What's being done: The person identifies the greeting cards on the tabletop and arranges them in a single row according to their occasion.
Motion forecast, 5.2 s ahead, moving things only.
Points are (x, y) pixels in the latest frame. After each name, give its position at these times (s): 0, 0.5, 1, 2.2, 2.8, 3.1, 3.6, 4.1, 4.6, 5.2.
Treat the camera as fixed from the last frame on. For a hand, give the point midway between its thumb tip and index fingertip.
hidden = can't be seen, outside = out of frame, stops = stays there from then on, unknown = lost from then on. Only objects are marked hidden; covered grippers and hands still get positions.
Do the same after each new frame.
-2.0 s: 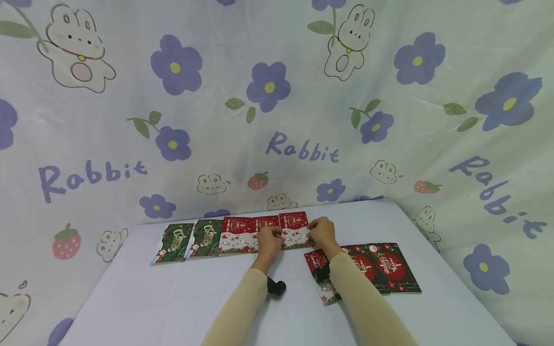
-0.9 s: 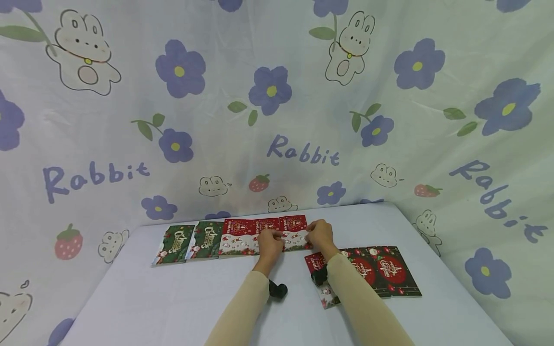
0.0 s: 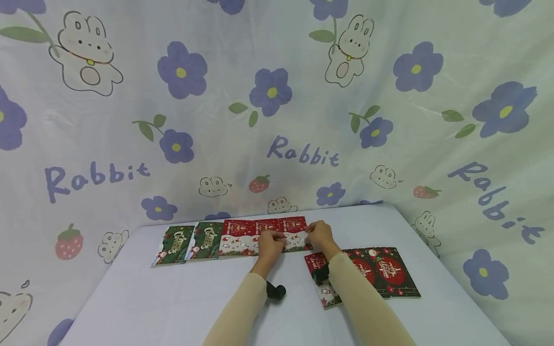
left hand: (276, 240) (275, 235) (277, 237) (299, 258) stops
right hand: (297, 237) (295, 232) (295, 227) (321, 244) (325, 252) (325, 254) (323, 255) (323, 254) (323, 250) (325, 245)

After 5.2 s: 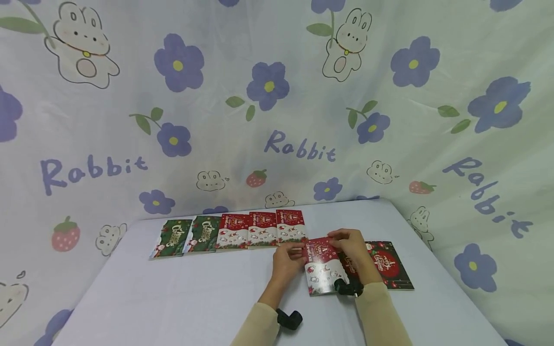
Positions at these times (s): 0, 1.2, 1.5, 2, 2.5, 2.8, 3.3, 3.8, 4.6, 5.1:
red and white Christmas card: (325, 264) (326, 254) (324, 252) (315, 243) (307, 239) (306, 238) (307, 238) (311, 236) (316, 221) (318, 221)
left hand: (296, 255) (306, 262) (303, 260) (294, 253) (287, 248) (285, 247) (285, 247) (288, 248) (297, 232) (299, 234)
right hand: (321, 239) (330, 233) (327, 233) (318, 239) (313, 244) (313, 246) (313, 246) (316, 243) (322, 227) (322, 227)

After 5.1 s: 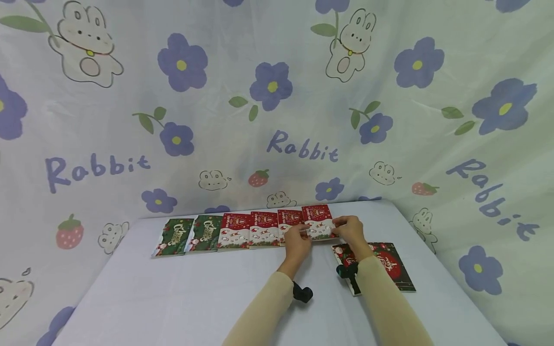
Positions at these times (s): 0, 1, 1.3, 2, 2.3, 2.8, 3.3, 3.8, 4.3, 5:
left hand: (301, 235) (304, 237) (304, 238) (304, 239) (305, 238) (305, 239) (305, 237) (304, 234) (306, 234) (325, 249)
right hand: (324, 228) (326, 229) (326, 229) (326, 230) (326, 230) (326, 231) (326, 231) (327, 229) (335, 225) (346, 232)

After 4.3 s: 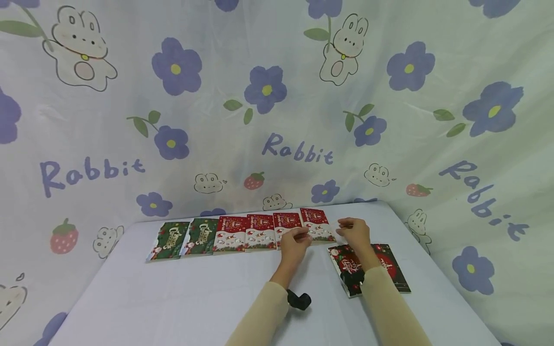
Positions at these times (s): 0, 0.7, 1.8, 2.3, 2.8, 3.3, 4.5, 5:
left hand: (302, 236) (320, 251) (325, 259) (325, 258) (326, 260) (325, 259) stops
right hand: (330, 227) (341, 233) (348, 243) (348, 246) (347, 246) (346, 246) (341, 243) (343, 239)

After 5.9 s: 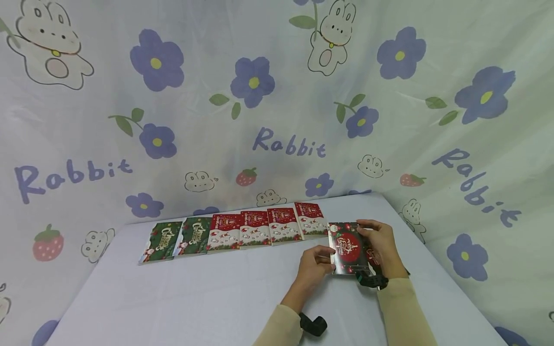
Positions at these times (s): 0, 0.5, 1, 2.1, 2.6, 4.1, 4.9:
dark green Christmas card with red circle: (349, 248) (347, 247) (334, 239) (321, 232) (322, 231) (334, 211) (338, 213)
left hand: (327, 264) (325, 261) (315, 253) (302, 245) (303, 246) (316, 229) (327, 230)
right hand: (350, 226) (349, 226) (337, 230) (329, 239) (330, 239) (341, 220) (345, 219)

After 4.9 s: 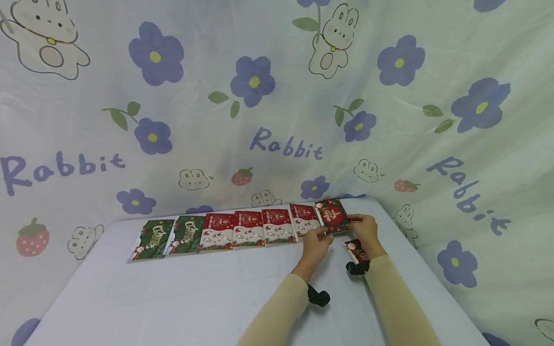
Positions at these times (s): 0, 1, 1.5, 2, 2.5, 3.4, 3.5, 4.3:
left hand: (322, 232) (319, 233) (320, 233) (321, 237) (323, 247) (339, 249) stops
right hand: (340, 222) (338, 225) (339, 223) (340, 220) (343, 224) (360, 228) (362, 230) (365, 238)

